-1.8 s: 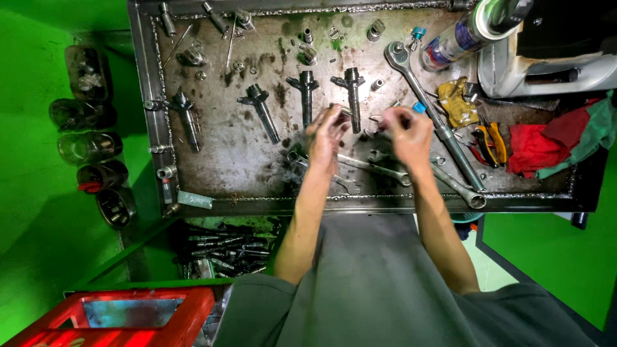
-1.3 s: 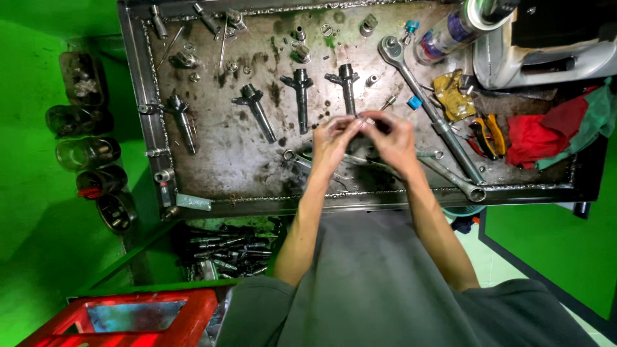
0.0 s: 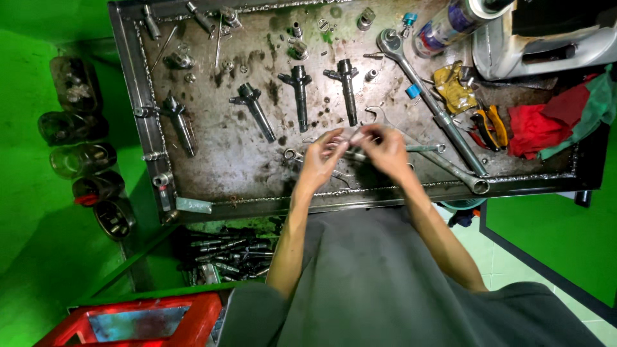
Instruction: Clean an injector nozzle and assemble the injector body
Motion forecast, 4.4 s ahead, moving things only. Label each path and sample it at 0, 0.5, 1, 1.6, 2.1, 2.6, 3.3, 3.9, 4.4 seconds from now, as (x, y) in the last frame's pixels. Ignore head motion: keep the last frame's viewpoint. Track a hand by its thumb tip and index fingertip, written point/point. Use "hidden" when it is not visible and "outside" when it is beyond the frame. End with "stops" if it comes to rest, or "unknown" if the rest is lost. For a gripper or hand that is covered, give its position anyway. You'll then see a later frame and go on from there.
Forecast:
small steel injector nozzle: (349, 138) (357, 133) (338, 112) (337, 117) (356, 125) (468, 92) (511, 48) (548, 10) (602, 5)
thin steel nozzle needle: hidden (297, 115) (308, 114) (323, 112) (343, 122) hidden hidden hidden (596, 6)
left hand: (346, 147)/(344, 133) (292, 107)/(296, 116) (332, 99)/(346, 99) (319, 99)/(316, 99) (334, 114)/(335, 114) (391, 104)/(395, 101) (506, 78)/(493, 69) (573, 0)/outside (596, 3)/(584, 25)
right hand: (355, 140)/(357, 131) (352, 136)/(352, 129) (334, 121)/(339, 112) (336, 126)/(342, 117) (356, 135)/(360, 124) (458, 103)/(464, 92) (541, 13)/(531, 21) (552, 16)/(550, 6) (592, 22)/(594, 5)

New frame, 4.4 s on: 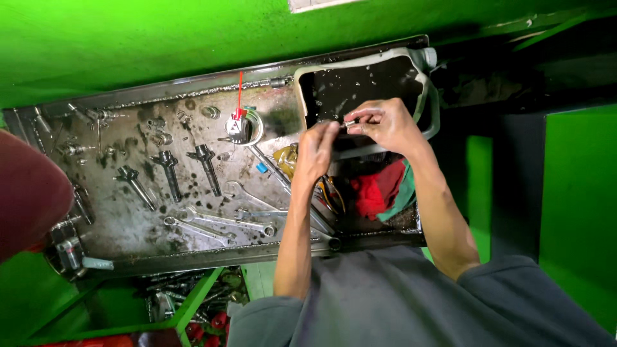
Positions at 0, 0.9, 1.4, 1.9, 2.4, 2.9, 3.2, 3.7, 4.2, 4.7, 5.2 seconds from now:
black fuel injector body: (170, 174) (170, 174) (170, 174) (170, 174) (170, 174) (170, 174) (170, 174) (170, 174) (170, 174) (154, 180) (158, 201)
small steel injector nozzle: (351, 122) (352, 117) (350, 135) (364, 106) (348, 137) (314, 188) (278, 215) (224, 208) (193, 192) (186, 191) (180, 190)
thin steel nozzle needle: (341, 125) hidden hidden hidden (331, 145) (311, 178) hidden hidden hidden hidden hidden
left hand: (335, 126)/(341, 137) (341, 141)/(320, 111) (341, 136)/(347, 153) (325, 161)/(319, 165) (329, 159)/(326, 151) (290, 185)/(299, 194) (281, 208)/(282, 206) (182, 223)/(182, 217) (177, 179)/(158, 163) (157, 191)/(149, 172) (157, 210)/(162, 196)
right hand: (345, 135)/(345, 122) (358, 123)/(357, 110) (345, 147)/(344, 135) (364, 112)/(365, 107) (349, 145)/(349, 132) (314, 196)/(317, 184) (281, 219)/(282, 208) (229, 210)/(226, 204) (200, 194)/(205, 192) (195, 193)/(196, 188) (164, 209)/(152, 191)

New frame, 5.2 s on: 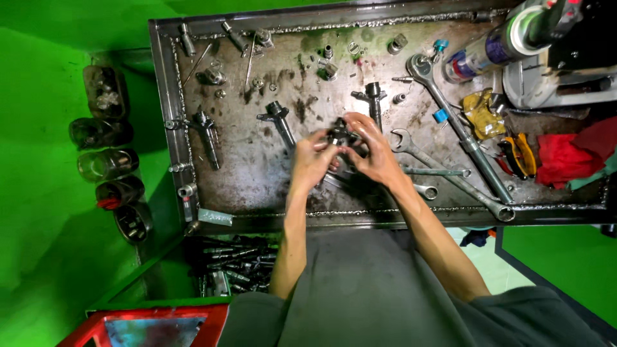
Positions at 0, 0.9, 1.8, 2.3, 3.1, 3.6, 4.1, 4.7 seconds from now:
black fuel injector body: (338, 137) (322, 117) (315, 137) (313, 146) (325, 152) (325, 155) stops
left hand: (335, 148)/(337, 133) (321, 117)/(326, 112) (323, 137)/(322, 141) (327, 143)/(320, 143) (334, 154)/(325, 154) (339, 152)/(328, 154) (337, 161)/(329, 160) (338, 155)/(327, 158)
right hand: (342, 148)/(343, 121) (334, 156)/(344, 142) (333, 107)/(326, 101) (322, 126)/(323, 131) (335, 142)/(333, 135) (352, 128)/(355, 127) (344, 153)/(348, 144) (357, 135)/(357, 131)

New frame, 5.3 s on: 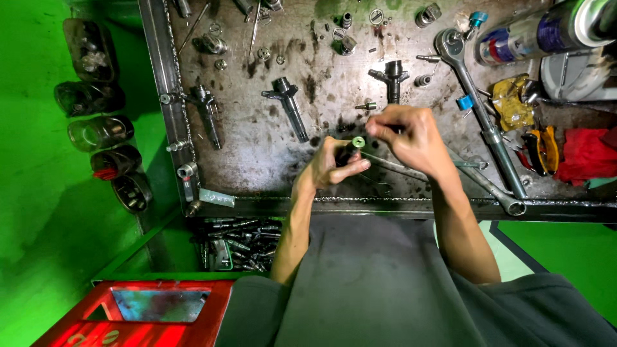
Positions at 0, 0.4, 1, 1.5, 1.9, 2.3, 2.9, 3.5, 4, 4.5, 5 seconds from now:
black fuel injector body: (348, 152) (345, 152) (354, 155) (339, 141) (349, 133) (353, 141) (346, 144) (354, 147) (358, 154) (340, 143) (331, 134)
left hand: (366, 166)/(353, 169) (366, 171)/(354, 174) (376, 180)/(358, 175) (365, 154)/(352, 158) (379, 142)/(373, 134) (380, 144)/(376, 143) (363, 150)/(350, 147) (358, 155)/(356, 146) (359, 163)/(357, 152) (354, 148)/(344, 139) (346, 131)/(342, 130)
right hand: (367, 133)/(367, 130) (358, 143)/(351, 135) (377, 143)/(374, 144) (403, 128)/(399, 109) (391, 129)/(398, 96) (378, 140)/(385, 118) (389, 134)/(393, 123) (380, 146)/(380, 138) (377, 161)/(372, 139) (339, 70)/(342, 58) (353, 44)/(340, 39)

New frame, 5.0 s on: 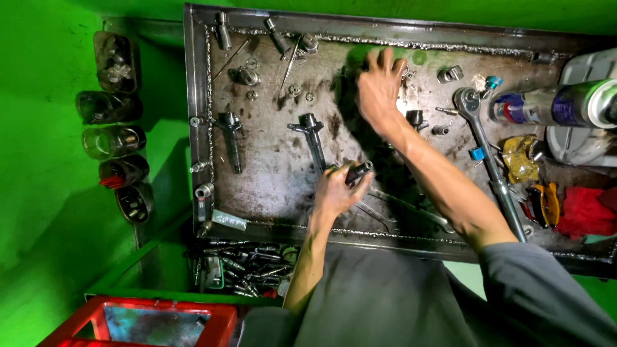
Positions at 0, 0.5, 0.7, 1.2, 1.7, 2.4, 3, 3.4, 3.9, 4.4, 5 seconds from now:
black fuel injector body: (354, 175) (354, 164) (358, 168) (369, 173) (404, 147) (366, 157) (341, 167) (343, 168) (352, 178) (357, 176) (345, 170)
left hand: (370, 175)/(364, 172) (371, 173)/(356, 165) (372, 177)/(361, 172) (381, 189)/(367, 182) (367, 174)/(359, 188) (366, 164)/(371, 156) (357, 163)/(351, 175) (360, 165)/(353, 175) (361, 188)/(354, 182) (360, 183)/(353, 177) (353, 170)/(355, 173)
right hand: (379, 93)/(367, 87) (368, 156)/(375, 147) (382, 160)/(381, 157) (377, 174)/(382, 162) (406, 153)/(417, 144) (384, 160)/(388, 146) (374, 100)/(366, 103) (356, 93)/(356, 76) (380, 183)/(381, 177) (384, 181)/(388, 172) (387, 76)/(371, 69)

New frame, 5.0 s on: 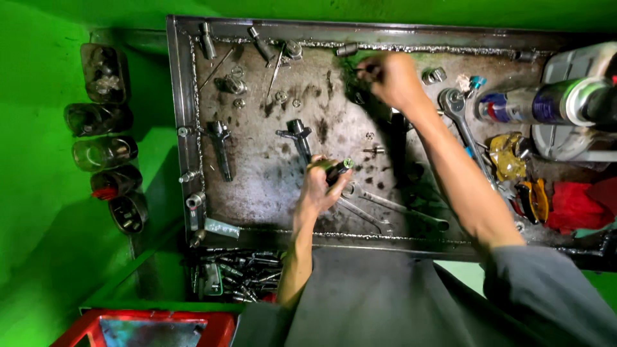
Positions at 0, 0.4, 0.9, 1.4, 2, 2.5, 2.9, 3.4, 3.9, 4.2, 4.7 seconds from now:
black fuel injector body: (335, 173) (334, 166) (335, 143) (346, 152) (354, 151) (351, 157) (352, 158) (355, 155) (354, 157) (354, 161) (340, 154)
left hand: (344, 172)/(345, 176) (343, 166)/(342, 174) (356, 139)/(352, 149) (365, 152)/(360, 149) (358, 159)/(356, 149) (360, 161)/(346, 165) (362, 162)/(353, 166) (365, 154)/(355, 156) (355, 158)/(352, 154) (362, 161)/(355, 161) (353, 151)/(347, 153)
right hand: (373, 78)/(357, 72) (370, 70)/(370, 80) (373, 142)/(369, 132) (389, 135)/(385, 131) (383, 146)/(375, 138) (376, 148)/(373, 145) (375, 145)/(374, 143) (378, 140)/(375, 140) (388, 143)/(385, 135) (381, 156)/(377, 151) (360, 96)/(362, 93)

